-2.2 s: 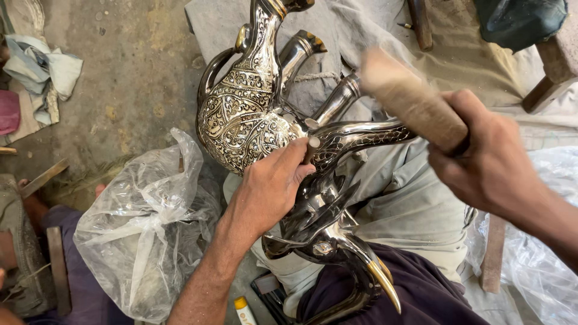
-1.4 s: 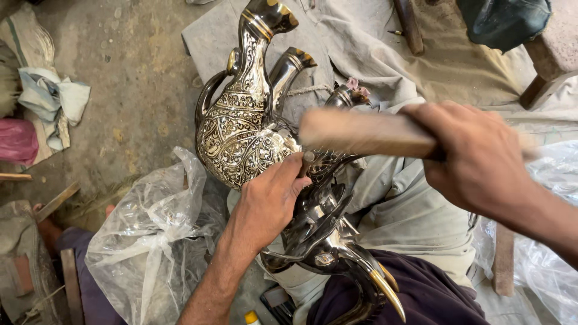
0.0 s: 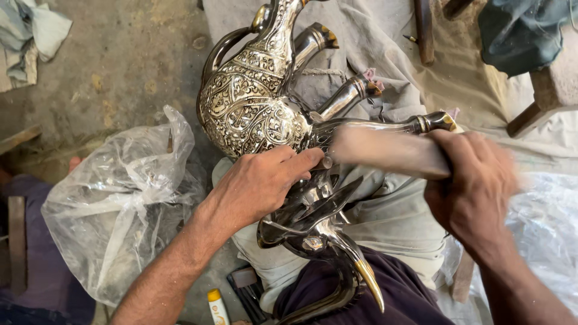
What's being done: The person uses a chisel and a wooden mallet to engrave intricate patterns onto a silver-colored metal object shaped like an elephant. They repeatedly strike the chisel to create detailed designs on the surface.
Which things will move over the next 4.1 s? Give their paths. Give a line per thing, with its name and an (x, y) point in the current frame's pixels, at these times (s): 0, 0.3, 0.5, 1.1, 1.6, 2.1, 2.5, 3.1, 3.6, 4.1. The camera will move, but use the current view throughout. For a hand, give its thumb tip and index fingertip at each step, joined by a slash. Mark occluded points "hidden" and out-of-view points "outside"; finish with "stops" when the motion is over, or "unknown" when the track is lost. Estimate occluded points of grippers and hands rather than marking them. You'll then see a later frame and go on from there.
wooden mallet: (417, 156) (413, 160) (414, 161) (446, 142) (433, 154) (484, 129) (469, 133) (476, 146) (425, 180) (436, 166)
small metal chisel: (320, 166) (324, 165) (324, 165) (325, 166) (322, 158) (330, 160) (332, 158) (337, 159) (333, 162) (322, 148)
left hand: (302, 176)/(318, 152) (306, 176)/(320, 154) (307, 175)/(322, 154) (294, 169)/(323, 155) (309, 168)/(321, 144) (316, 172)/(326, 148) (315, 171)/(329, 146) (315, 169)/(334, 148) (313, 169)/(336, 149) (310, 161)/(327, 136)
right hand: (423, 172)/(428, 145) (419, 166)/(429, 139) (422, 171)/(429, 143) (435, 172)/(433, 140) (450, 172)/(450, 142) (433, 178)/(437, 149) (427, 177)/(433, 152) (432, 177)/(438, 153) (446, 186)/(453, 160) (454, 185)/(461, 156)

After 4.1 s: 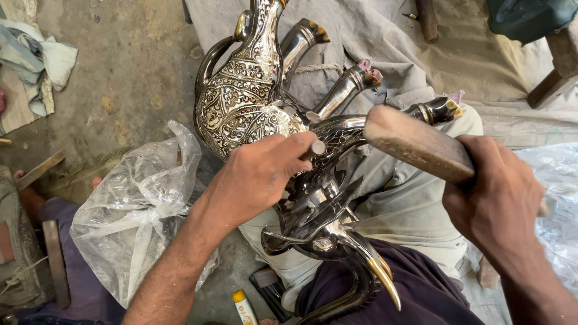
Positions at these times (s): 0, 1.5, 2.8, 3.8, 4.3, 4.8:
wooden mallet: (438, 155) (444, 140) (412, 152) (451, 145) (427, 127) (383, 102)
small metal chisel: (312, 152) (324, 155) (294, 151) (253, 160) (272, 162) (277, 154)
left hand: (302, 165)/(316, 140) (308, 171)/(319, 143) (297, 167)/(297, 139) (271, 165)/(256, 150) (293, 163)/(278, 147) (296, 159)/(281, 150)
right hand: (459, 174)/(463, 143) (422, 169)/(434, 139) (431, 170)/(432, 126) (455, 177)/(463, 136) (451, 123)/(431, 97) (413, 100)/(386, 69)

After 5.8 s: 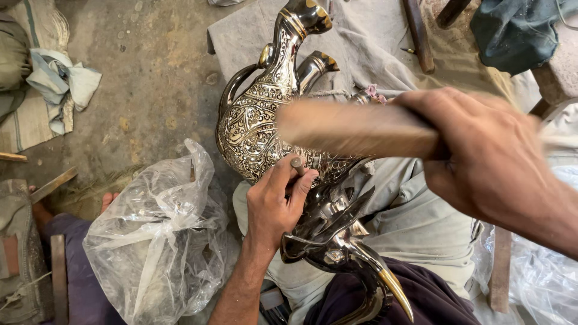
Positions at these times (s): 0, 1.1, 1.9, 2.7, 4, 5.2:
wooden mallet: (406, 132) (402, 145) (409, 145) (400, 128) (423, 137) (416, 138)
small metal chisel: (297, 168) (300, 169) hidden (303, 163) (311, 171) (305, 176)
left hand: (313, 173)/(299, 163) (311, 174)/(300, 158) (309, 175)/(297, 163) (312, 172)/(302, 154) (319, 180)/(310, 155) (314, 184)/(304, 164)
right hand: (432, 144)/(411, 110) (444, 142)/(421, 118) (433, 143)/(416, 119) (434, 139)/(416, 107) (452, 146)/(442, 113) (435, 154)/(420, 119)

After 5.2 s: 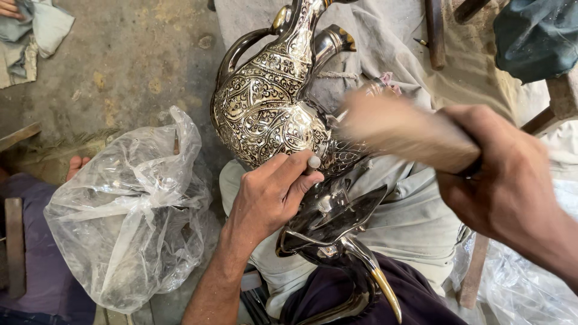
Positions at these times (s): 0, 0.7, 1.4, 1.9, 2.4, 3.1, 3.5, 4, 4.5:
wooden mallet: (433, 142) (421, 166) (465, 190) (457, 165) (511, 96) (384, 59) (393, 80) (420, 18) (383, 92)
small metal chisel: (311, 167) (262, 199) (231, 220) (233, 179) (259, 149) (291, 141) (294, 141) (297, 137) (295, 133)
left hand: (320, 177)/(312, 154) (324, 180)/(317, 155) (237, 216)/(231, 209) (249, 181)/(236, 171) (272, 154)/(261, 140) (302, 153)/(286, 132) (302, 152)/(285, 132) (302, 151)/(286, 129) (297, 149)/(286, 129)
right hand: (449, 161)/(442, 123) (451, 180)/(443, 129) (432, 203)/(443, 199) (430, 183)/(441, 179) (454, 147)/(489, 108) (397, 98)/(412, 54) (422, 98)/(416, 58) (390, 111)/(385, 91) (411, 123)/(414, 87)

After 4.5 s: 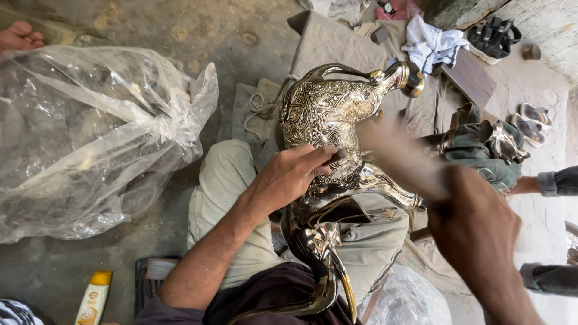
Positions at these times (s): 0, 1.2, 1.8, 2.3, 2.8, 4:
wooden mallet: (420, 170) (461, 192) (432, 72) (393, 106) (382, 110) (383, 59)
small metal chisel: (337, 157) (299, 108) (322, 118) (317, 124) (316, 128) (317, 123)
engraved silver metal elephant: (329, 164) (337, 138) (336, 144) stops
left hand: (324, 170)/(336, 150) (312, 121)/(307, 109) (326, 138)/(325, 114) (323, 139)/(322, 121) stops
right hand: (428, 200)/(445, 179) (393, 196)/(411, 183) (425, 136)/(450, 80) (411, 113)/(410, 78) (407, 117)/(410, 88) (396, 112)/(401, 90)

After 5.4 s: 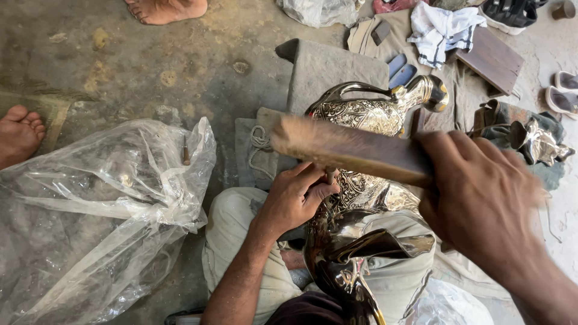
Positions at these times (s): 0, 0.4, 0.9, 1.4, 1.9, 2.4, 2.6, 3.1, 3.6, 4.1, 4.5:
wooden mallet: (388, 159) (392, 163) (403, 146) (455, 175) (456, 210) (455, 216) (454, 218) (455, 236) (469, 224) (468, 218) (472, 204)
small metal chisel: (330, 176) (330, 178) (330, 174) (312, 190) (332, 207) (331, 237) (327, 240) (258, 197) (300, 210) (339, 228) (338, 229)
engraved silver metal elephant: (352, 193) (352, 193) (352, 193) (348, 189) (335, 191) (333, 206) (329, 209) (334, 219) (339, 218) (338, 239) (338, 239)
left hand: (338, 191)/(334, 174) (339, 191)/(335, 175) (337, 192)/(333, 174) (330, 198)/(327, 187) (345, 227)/(344, 204) (342, 255)/(339, 228) (334, 252)/(332, 228) (281, 210)/(268, 193) (316, 230)/(309, 210) (340, 244)/(343, 219) (336, 243)/(342, 219)
right hand: (431, 182)/(430, 154) (430, 182)/(432, 156) (425, 183)/(430, 155) (436, 211)/(453, 200) (427, 228)/(429, 220) (423, 248)/(435, 238) (422, 249)/(445, 243) (426, 264)/(442, 254) (445, 257)/(478, 236) (485, 251)/(509, 203) (471, 246)/(475, 200)

